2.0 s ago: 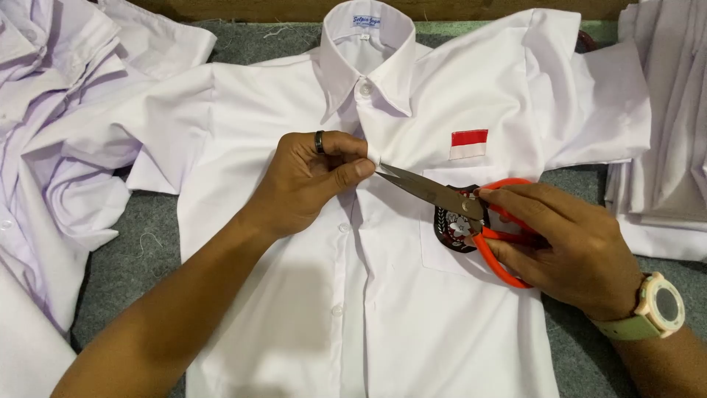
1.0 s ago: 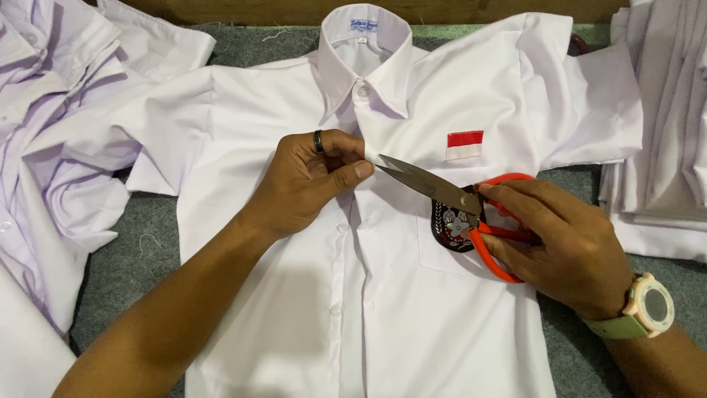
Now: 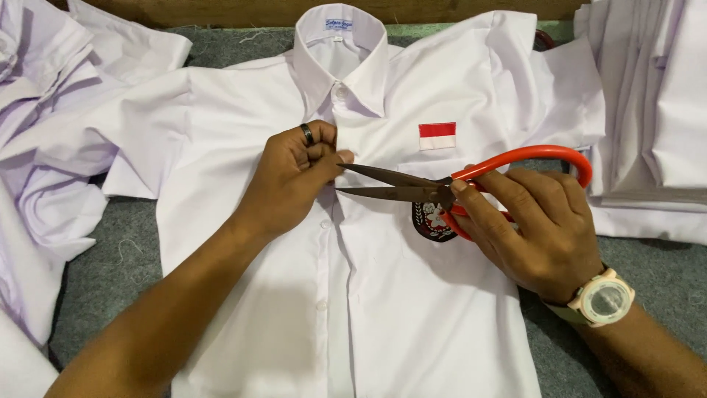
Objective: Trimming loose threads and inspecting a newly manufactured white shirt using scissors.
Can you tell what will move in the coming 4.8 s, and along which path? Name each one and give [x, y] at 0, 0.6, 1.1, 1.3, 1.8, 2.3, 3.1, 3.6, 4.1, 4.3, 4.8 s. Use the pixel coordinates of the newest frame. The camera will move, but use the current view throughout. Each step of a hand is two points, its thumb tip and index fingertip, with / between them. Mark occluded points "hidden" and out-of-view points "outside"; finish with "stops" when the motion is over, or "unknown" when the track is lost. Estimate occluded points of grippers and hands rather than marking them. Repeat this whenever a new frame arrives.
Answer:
orange-handled scissors: [440, 193] [426, 206] [425, 206] [426, 207] [427, 205] [431, 200] [443, 185] [440, 167] [418, 160] [419, 159] [426, 158]
left hand: [349, 152]/[337, 159] [354, 148]/[331, 158] [349, 140]/[329, 149] [351, 143]/[338, 155] [352, 150]/[320, 120] [354, 159]/[350, 135] [353, 157]/[352, 144] [332, 141]/[336, 139] [330, 149]/[335, 130] [331, 142]/[334, 136] [329, 145]/[333, 149]
right hand: [459, 196]/[464, 191] [447, 205]/[449, 198] [446, 207]/[446, 198] [444, 205]/[446, 200] [444, 207]/[446, 196] [445, 208]/[452, 190] [454, 197]/[467, 171] [459, 184]/[456, 150] [443, 173]/[436, 144] [442, 174]/[438, 143] [446, 181]/[445, 141]

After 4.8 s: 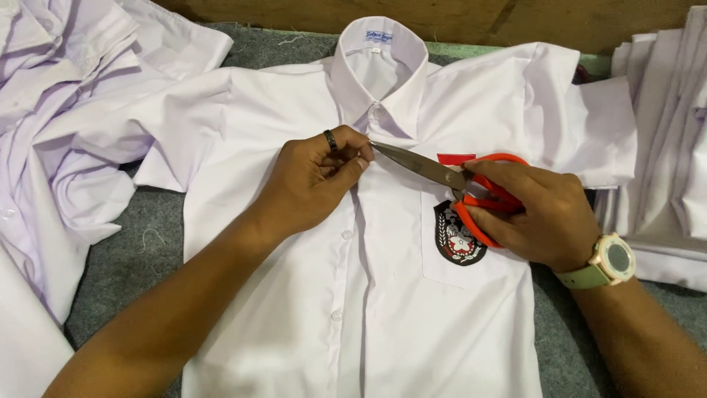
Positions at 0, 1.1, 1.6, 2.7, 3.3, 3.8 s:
orange-handled scissors: [454, 180] [457, 194] [463, 188] [463, 192] stops
left hand: [363, 159]/[367, 164] [365, 156]/[368, 158] [368, 168]/[371, 148] [359, 169]/[366, 169] [360, 164]/[363, 164] [354, 164]/[356, 166]
right hand: [471, 205]/[476, 166] [470, 219]/[477, 181] [480, 204]/[485, 177] [480, 201]/[483, 179] [481, 204]/[481, 175] [474, 211]/[480, 181]

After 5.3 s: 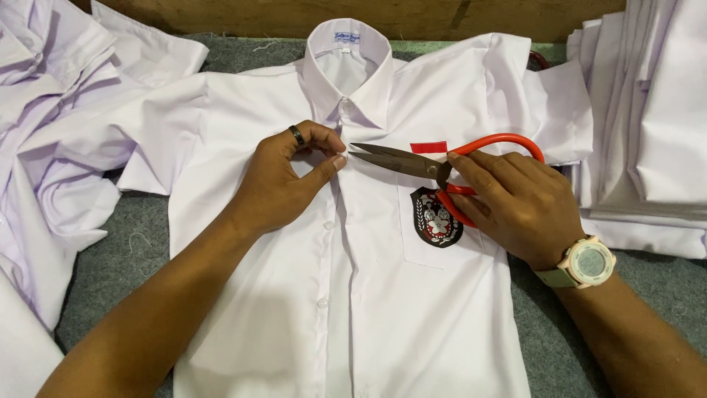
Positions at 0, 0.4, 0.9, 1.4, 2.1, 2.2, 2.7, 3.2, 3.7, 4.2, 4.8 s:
left hand: [341, 158]/[341, 152] [338, 158]/[336, 149] [342, 160]/[334, 147] [340, 158]/[330, 142] [339, 157]/[333, 143] [338, 157]/[334, 144] [339, 156]/[333, 138] [339, 155]/[333, 136] [339, 158]/[332, 132] stops

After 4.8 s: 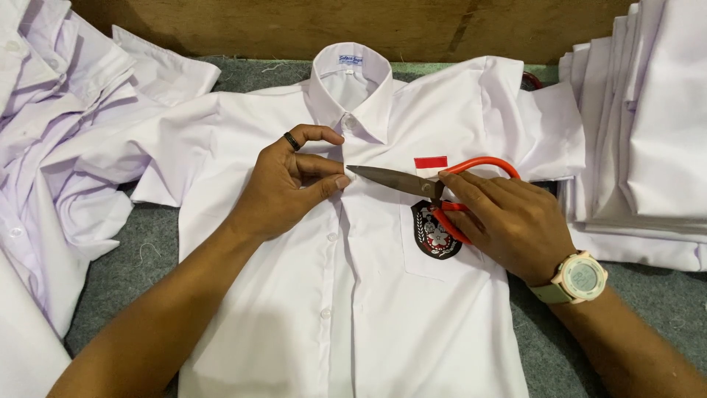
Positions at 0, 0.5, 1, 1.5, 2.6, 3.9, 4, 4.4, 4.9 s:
left hand: [346, 180]/[338, 146] [344, 174]/[339, 148] [348, 179]/[350, 173] [339, 178]/[346, 181] [347, 180]/[347, 179] [334, 171]/[342, 175] [333, 174]/[341, 176] [327, 171]/[335, 183] [337, 168]/[343, 178]

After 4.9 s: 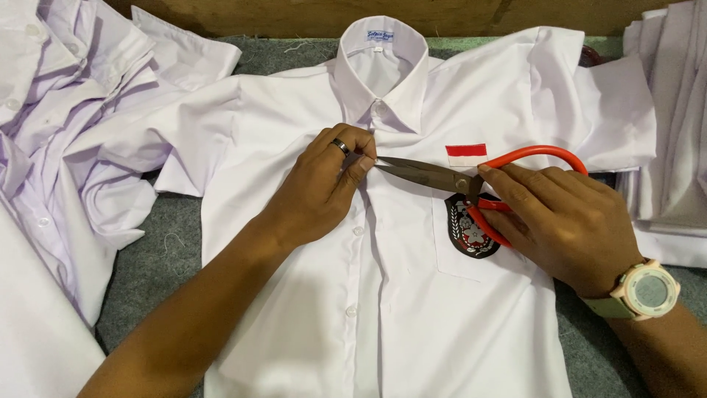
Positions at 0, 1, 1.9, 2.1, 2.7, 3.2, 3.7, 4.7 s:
orange-handled scissors: [466, 185] [451, 184] [473, 186] [473, 184] [467, 183] [466, 183] [486, 171] [466, 181]
left hand: [364, 157]/[371, 167] [367, 156]/[371, 164] [372, 173]/[372, 146] [371, 169]/[372, 146] [374, 169]/[379, 154] [375, 168]/[378, 154] [374, 168]/[377, 148] [376, 174]/[371, 135]
right hand: [485, 201]/[488, 171] [466, 198]/[471, 170] [494, 199]/[494, 171] [498, 195]/[495, 168] [489, 197]/[488, 168] [492, 195]/[486, 168] [506, 185]/[505, 155] [490, 190]/[485, 167]

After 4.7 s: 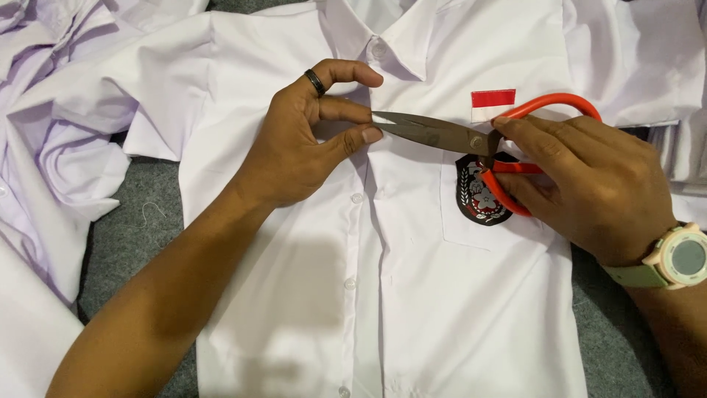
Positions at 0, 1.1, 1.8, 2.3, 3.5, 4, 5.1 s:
orange-handled scissors: [482, 143] [505, 131] [494, 137] [499, 135] [662, 66] [653, 79] [653, 133]
white short-sleeved shirt with flag patch and badge: [377, 198] [379, 199] [378, 201] [379, 201] [374, 201] [356, 212] [369, 203]
left hand: [379, 134]/[373, 87] [385, 117]/[377, 88] [370, 118]/[362, 88] [369, 127]/[366, 94] [378, 131]/[392, 90] [349, 119]/[371, 91] [513, 160]/[504, 94]
right hand: [509, 153]/[507, 125] [530, 144]/[534, 110] [527, 155]/[517, 120] [535, 154]/[526, 119] [642, 112]/[701, 48] [635, 117]/[679, 83] [614, 134]/[627, 105]

